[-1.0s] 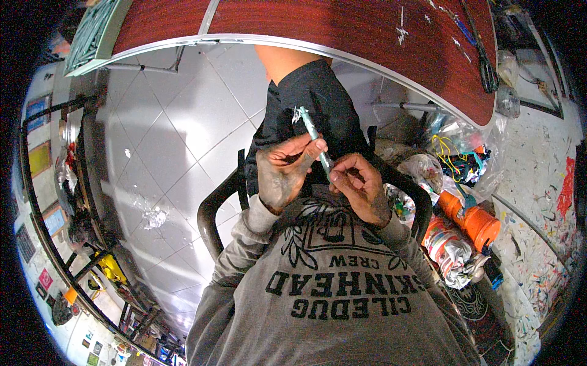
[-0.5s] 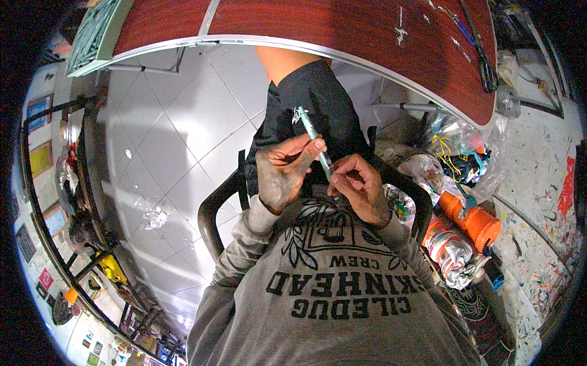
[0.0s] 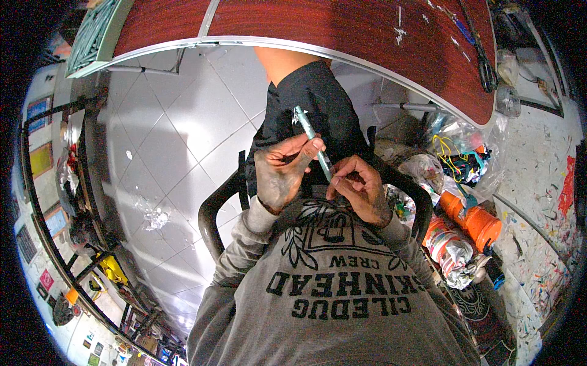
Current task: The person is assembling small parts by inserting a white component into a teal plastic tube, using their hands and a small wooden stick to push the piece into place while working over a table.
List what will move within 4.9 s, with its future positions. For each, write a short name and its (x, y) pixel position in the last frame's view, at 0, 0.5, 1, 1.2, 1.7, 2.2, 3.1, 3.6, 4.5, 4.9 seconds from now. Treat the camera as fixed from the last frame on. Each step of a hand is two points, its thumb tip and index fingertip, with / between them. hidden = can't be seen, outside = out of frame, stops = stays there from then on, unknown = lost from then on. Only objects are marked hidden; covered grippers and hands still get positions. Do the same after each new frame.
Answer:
teal plastic tube: (315, 143) (312, 143) (321, 144) (320, 143) (325, 118) (322, 96) (307, 95) (310, 80) (325, 75) (298, 69)
left hand: (317, 143)/(315, 137) (316, 143)/(314, 134) (324, 147)/(323, 136) (327, 143)/(328, 134) (334, 137)/(335, 128) (327, 85)/(325, 94) (293, 41)/(304, 45) (300, 40)/(308, 48) (338, 108)/(345, 68) (315, 133)/(332, 119)
right hand: (334, 182)/(338, 175) (339, 179)/(343, 173) (329, 166)/(333, 168) (329, 170)/(324, 166) (333, 157)/(326, 161) (328, 147)/(325, 154) (322, 142)/(326, 146) (328, 143)/(326, 154) (334, 160)/(316, 134) (321, 165)/(312, 162)

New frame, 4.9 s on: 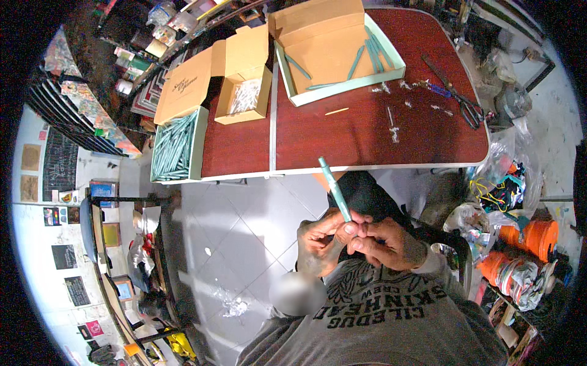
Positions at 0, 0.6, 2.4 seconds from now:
teal plastic tube: (337, 195) (336, 209) (336, 177)
left hand: (351, 226)/(359, 217) (351, 242)/(360, 227) (343, 206)/(334, 198)
right hand: (359, 241)/(355, 241) (336, 196)/(332, 182) (333, 181)/(342, 159)

